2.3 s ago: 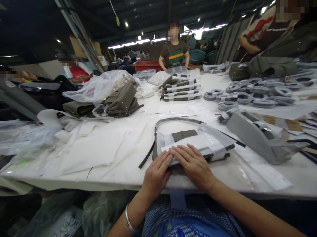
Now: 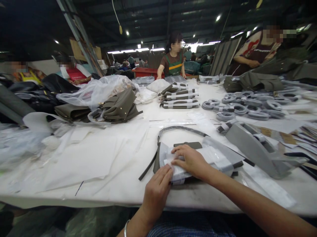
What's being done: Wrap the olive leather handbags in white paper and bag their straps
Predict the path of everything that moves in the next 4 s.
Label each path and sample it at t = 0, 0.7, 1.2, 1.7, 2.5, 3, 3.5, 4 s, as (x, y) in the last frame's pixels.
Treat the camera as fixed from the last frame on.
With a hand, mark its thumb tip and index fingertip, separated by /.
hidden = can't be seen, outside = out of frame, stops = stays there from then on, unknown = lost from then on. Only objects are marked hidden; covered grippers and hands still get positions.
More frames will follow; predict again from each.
olive leather handbag with wrapped handle: (196, 160) (191, 161) (197, 162) (194, 161) (195, 162) (193, 162) (192, 165) (190, 162)
white wrapping paper sheet: (199, 159) (192, 162) (198, 162) (197, 160) (198, 163) (194, 162) (194, 163) (192, 160)
piece of clear tape: hidden hidden hidden (293, 142) (312, 183) (237, 178) (173, 161) (173, 162)
left hand: (166, 179)/(174, 171) (177, 181)/(179, 166) (176, 180)/(182, 169) (175, 180)/(181, 169) (175, 182)/(184, 172) (177, 180)/(174, 166) (175, 179)/(174, 169) (175, 178)/(176, 169)
right hand: (173, 160)/(174, 162) (195, 145)/(191, 139) (269, 140)/(276, 150) (291, 137)/(295, 145) (312, 180)/(312, 186) (248, 181)/(238, 182) (176, 163)/(177, 162) (173, 162)/(173, 154)

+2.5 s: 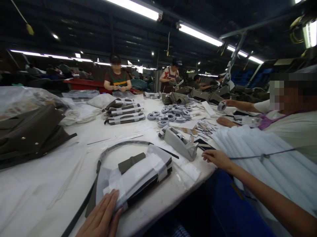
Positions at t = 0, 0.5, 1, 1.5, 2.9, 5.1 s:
olive leather handbag with wrapped handle: (135, 176) (132, 177) (131, 181) (129, 178) (141, 175) hidden
white wrapping paper sheet: (138, 176) (134, 177) (133, 179) (131, 175) (140, 179) hidden
translucent white paper band: (116, 186) (114, 191) (118, 195) (118, 193) (117, 194) hidden
piece of clear tape: (202, 157) (162, 176) (115, 186) (116, 187) hidden hidden
left hand: (114, 213)/(120, 195) (115, 209)/(112, 193) (114, 208)/(114, 196) (113, 208)/(115, 195) (115, 212)/(119, 198) unknown
right hand: (201, 155)/(203, 158) (166, 175)/(163, 179) (118, 186)/(119, 185) (116, 186)/(116, 177) (107, 184)/(104, 165) (158, 115)/(161, 116)

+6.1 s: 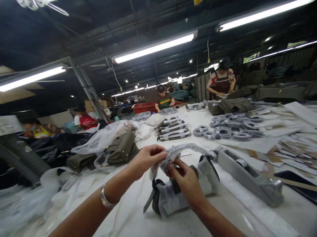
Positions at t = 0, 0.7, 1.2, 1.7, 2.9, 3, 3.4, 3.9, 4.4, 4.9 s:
olive leather handbag with wrapped handle: (182, 190) (188, 188) (185, 174) (190, 178) (181, 181) (182, 184) (181, 181) (183, 188) (188, 188) (193, 183)
coiled strap in translucent sleeve: (167, 163) (172, 162) (169, 156) (175, 155) (182, 154) (182, 153) (183, 154) (186, 158) (185, 163) (189, 159)
white and brown cardboard strip: hidden hidden hidden (285, 169) (180, 150) (171, 148) (173, 149) (177, 154) (183, 159) (184, 161)
left hand: (169, 154)/(167, 153) (170, 154)/(170, 156) (166, 148)/(161, 147) (173, 149)/(170, 150) (180, 156)/(183, 156) (181, 156)/(180, 151) (183, 155)/(175, 145) (183, 158)/(179, 156) (182, 162)/(184, 160) (180, 171)/(182, 158)
right hand: (168, 165)/(167, 161) (177, 184)/(177, 184) (284, 172)/(277, 169) (295, 173)/(296, 177) (180, 153)/(176, 155) (181, 155)/(178, 155) (183, 160)/(181, 156) (189, 161)/(184, 158) (185, 161)/(181, 162) (185, 161)/(187, 168)

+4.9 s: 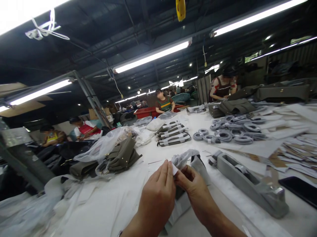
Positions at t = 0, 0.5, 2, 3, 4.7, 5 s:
olive leather handbag with wrapped handle: (182, 191) (180, 196) (184, 190) (177, 194) (189, 183) (186, 185)
coiled strap in translucent sleeve: (179, 166) (177, 166) (170, 164) (170, 166) (167, 169) (168, 169)
white and brown cardboard strip: (174, 169) (173, 167) (169, 167) (173, 170) (164, 164) (165, 163)
piece of clear tape: hidden hidden (278, 194) (175, 172) hidden hidden
left hand: (170, 179)/(172, 165) (171, 173)/(172, 165) (171, 168)/(167, 165) (173, 175)/(171, 170) (158, 157)/(161, 159) unknown
right hand: (175, 169)/(178, 175) (177, 171)/(173, 168) (283, 197)/(285, 200) (175, 173)/(178, 181) (264, 155)/(263, 157) (270, 155)/(275, 154)

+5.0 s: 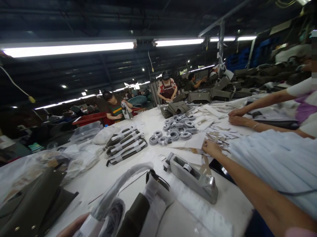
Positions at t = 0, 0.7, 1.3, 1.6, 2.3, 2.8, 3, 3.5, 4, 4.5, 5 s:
coiled strap in translucent sleeve: (98, 232) (103, 230) (103, 230) (103, 230) (103, 230) (103, 230) (103, 230) (103, 230) (103, 230) outside outside
white and brown cardboard strip: (92, 225) (96, 223) (96, 223) (96, 223) (96, 223) (96, 223) (96, 223) (96, 223) (96, 223) (89, 236) outside
hang tag with string: (206, 140) (207, 149) outside outside outside outside outside outside hidden outside outside
right hand: (202, 145)/(204, 144) (201, 149)/(200, 153) outside outside/(179, 233) outside outside outside outside outside outside outside

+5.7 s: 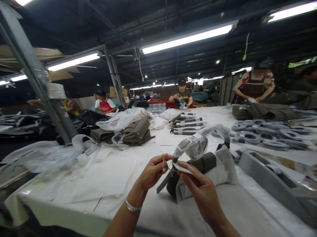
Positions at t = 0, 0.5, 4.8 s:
hang tag with string: (182, 169) (176, 164) hidden
left hand: (166, 162)/(170, 158) (171, 163)/(172, 158) (140, 127)/(138, 128)
right hand: (182, 174)/(179, 165) (175, 164)/(170, 160) unknown

